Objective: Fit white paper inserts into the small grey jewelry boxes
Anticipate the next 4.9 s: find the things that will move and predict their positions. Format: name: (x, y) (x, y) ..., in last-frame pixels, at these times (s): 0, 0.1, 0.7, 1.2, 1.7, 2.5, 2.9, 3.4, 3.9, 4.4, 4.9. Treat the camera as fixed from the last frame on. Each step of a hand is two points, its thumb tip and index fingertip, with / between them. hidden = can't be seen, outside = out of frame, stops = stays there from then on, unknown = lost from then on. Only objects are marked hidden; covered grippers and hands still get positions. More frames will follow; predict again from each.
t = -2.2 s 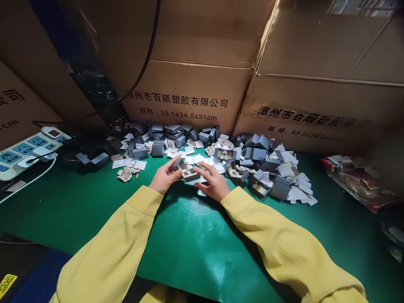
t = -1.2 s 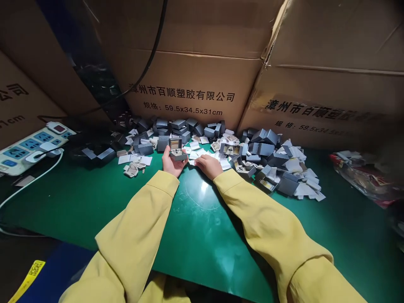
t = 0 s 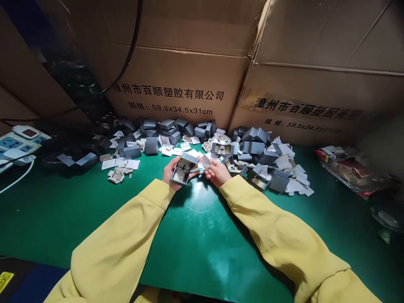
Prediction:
small grey hinged jewelry box: (184, 168) (186, 169) (188, 167) (196, 166) (197, 168) (198, 168) (197, 168) (197, 170) (197, 170) (199, 174) (195, 166)
white paper insert square: (205, 162) (200, 168) (200, 168) (197, 170) (196, 169) (194, 172) hidden hidden hidden hidden (193, 166)
left hand: (180, 156)/(192, 156) (183, 157)/(192, 158) (183, 156)/(193, 156) (189, 157)/(198, 164) (191, 159)/(199, 165) (195, 162)/(198, 167) (195, 162)/(198, 166) (196, 163)/(200, 166) (196, 163)/(196, 172) (199, 165)/(196, 176) (190, 157)/(196, 163)
right hand: (203, 163)/(204, 163) (200, 166)/(203, 165) (204, 165)/(203, 166) (204, 169)/(202, 169) (201, 168)/(200, 164) (195, 170)/(198, 171) (196, 170)/(197, 170) (195, 172)/(194, 170) (194, 172)/(195, 171) (195, 173)/(197, 173) (203, 169)/(198, 164)

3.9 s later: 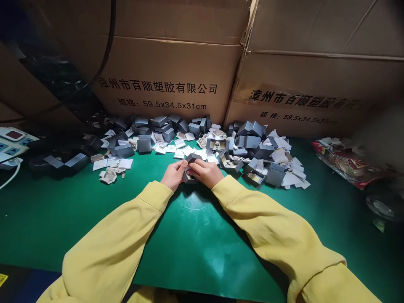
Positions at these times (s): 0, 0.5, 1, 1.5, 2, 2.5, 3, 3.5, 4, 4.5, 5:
small grey hinged jewelry box: (191, 167) (192, 172) (188, 163) (154, 158) (150, 157) (167, 164) (173, 168) (176, 165) (179, 166) (185, 167) (188, 170)
white paper insert square: hidden hidden (187, 163) (154, 161) (160, 164) (166, 167) (173, 168) (176, 169) (178, 169) (184, 171) (186, 173)
white paper insert square: hidden hidden hidden hidden hidden (183, 166) (191, 173) (191, 169) (190, 174) (193, 162) (191, 165)
left hand: (188, 161)/(190, 170) (192, 163)/(189, 174) (182, 155)/(190, 160) (144, 153)/(158, 152) (136, 154)/(147, 151) (157, 158)/(170, 156) (166, 158)/(180, 159) (168, 158)/(182, 159) (171, 159)/(184, 160) (176, 161)/(187, 160) (181, 164)/(188, 164)
right hand: (187, 170)/(189, 168) (188, 171)/(191, 171) (196, 166)/(191, 162) (187, 173)/(184, 171) (164, 150)/(164, 149) (180, 171)/(188, 153) (189, 178)/(185, 165) (190, 169)/(191, 160) (190, 166)/(193, 168) (195, 161)/(197, 157) (195, 165)/(191, 164)

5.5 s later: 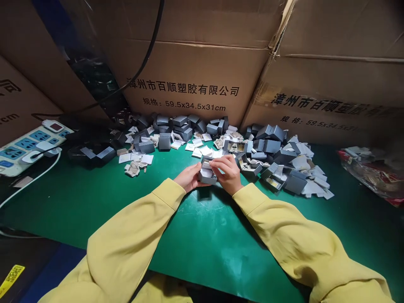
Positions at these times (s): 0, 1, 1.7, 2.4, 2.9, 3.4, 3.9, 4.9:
small grey hinged jewelry box: (208, 171) (210, 174) (209, 175) (204, 176) (190, 160) (186, 160) (191, 166) (193, 168)
white paper insert square: (209, 165) (211, 168) (211, 167) (198, 158) (190, 153) (188, 153) hidden hidden
folded white paper insert: hidden hidden hidden hidden hidden (199, 138) (208, 164) (209, 165)
left hand: (202, 163)/(210, 165) (207, 165)/(212, 167) (205, 164)/(211, 169) (208, 167)/(211, 167) (189, 151)/(194, 154) (185, 152)/(195, 151) (192, 157)/(202, 157) (196, 158)/(205, 159)
right hand: (213, 166)/(209, 165) (213, 165)/(211, 162) (212, 166)/(210, 163) (208, 170)/(205, 162) (212, 142)/(212, 146) (207, 137)/(210, 142) (212, 164)/(214, 168) (210, 171)/(208, 158)

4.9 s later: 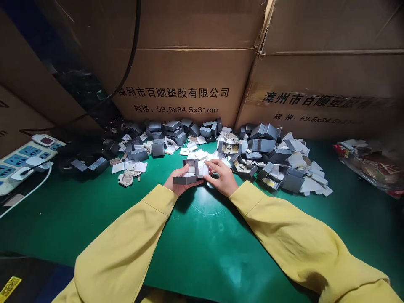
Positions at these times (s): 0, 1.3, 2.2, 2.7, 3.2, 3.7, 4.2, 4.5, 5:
small grey hinged jewelry box: (187, 173) (190, 179) (196, 175) (196, 174) stops
folded white paper insert: (203, 169) (207, 165) (210, 160) (202, 172) stops
left hand: (189, 164)/(199, 163) (197, 173)/(193, 169) (197, 182)/(198, 161) (200, 181)/(194, 154) (199, 178)/(198, 157) (199, 177)/(197, 157) (199, 179)/(201, 159) stops
right hand: (205, 175)/(202, 163) (208, 172)/(207, 162) (210, 169)/(211, 157) (204, 180)/(202, 168) (206, 181)/(206, 175) (208, 181)/(205, 178) (206, 188)/(203, 183) stops

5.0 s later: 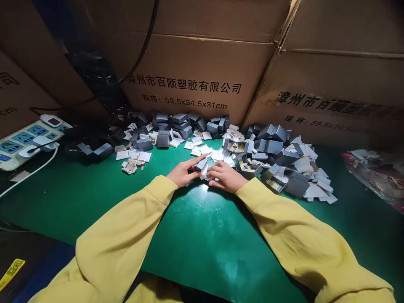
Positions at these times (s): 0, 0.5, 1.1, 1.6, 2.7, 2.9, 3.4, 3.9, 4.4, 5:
small grey hinged jewelry box: (200, 166) (199, 169) (199, 170) (201, 170) (203, 169) (204, 166) (208, 171) (213, 169) (214, 177) (210, 180)
folded white paper insert: (206, 168) (207, 170) (210, 172) (210, 174) (208, 175) (211, 174) (213, 179) (214, 178) (214, 184) (214, 187)
left hand: (202, 173)/(207, 155) (204, 178)/(205, 159) (205, 179)/(207, 159) (205, 179)/(208, 159) (206, 177)/(209, 156) (206, 174)/(207, 153) (210, 176)/(213, 156) (213, 176)/(215, 166) (213, 179)/(214, 168) (210, 175)/(210, 162)
right hand: (208, 185)/(207, 180) (210, 183)/(207, 177) (207, 176)/(205, 168) (208, 180)/(206, 177) (208, 186)/(204, 173) (219, 170)/(213, 165) (216, 174)/(213, 170) (216, 173)/(216, 170) (215, 175)/(213, 175) (214, 177)/(216, 180)

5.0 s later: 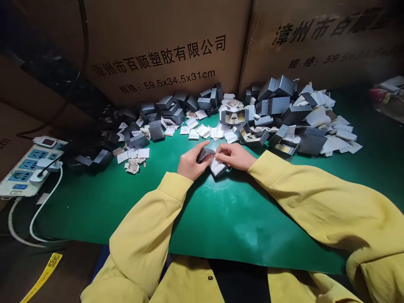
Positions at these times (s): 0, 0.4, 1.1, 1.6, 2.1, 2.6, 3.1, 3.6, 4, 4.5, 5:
small grey hinged jewelry box: (212, 161) (212, 159) (214, 146) (212, 149) (209, 156) (208, 155) (209, 148) (212, 144) (209, 149) (220, 160) (214, 151)
folded white paper insert: (217, 167) (214, 166) (217, 154) (217, 159) (213, 163) (214, 161) (216, 157) (217, 151) (218, 150) hidden hidden
left hand: (211, 156)/(208, 142) (207, 154)/(204, 138) (210, 154)/(210, 141) (212, 158)/(208, 139) (208, 154)/(203, 144) (209, 154)/(205, 143) (215, 155)/(210, 145) (214, 156)/(211, 139) (213, 160)/(207, 139) (214, 165)/(221, 152) (211, 161)/(211, 139)
right hand: (215, 157)/(219, 160) (214, 155)/(216, 159) (216, 145)/(221, 148) (215, 153)/(221, 149) (215, 159)/(220, 154) (213, 154)/(219, 151) (214, 149)/(214, 144) (217, 144)/(218, 144) (219, 142)/(217, 143) (216, 161)/(214, 156) (216, 157)/(212, 145)

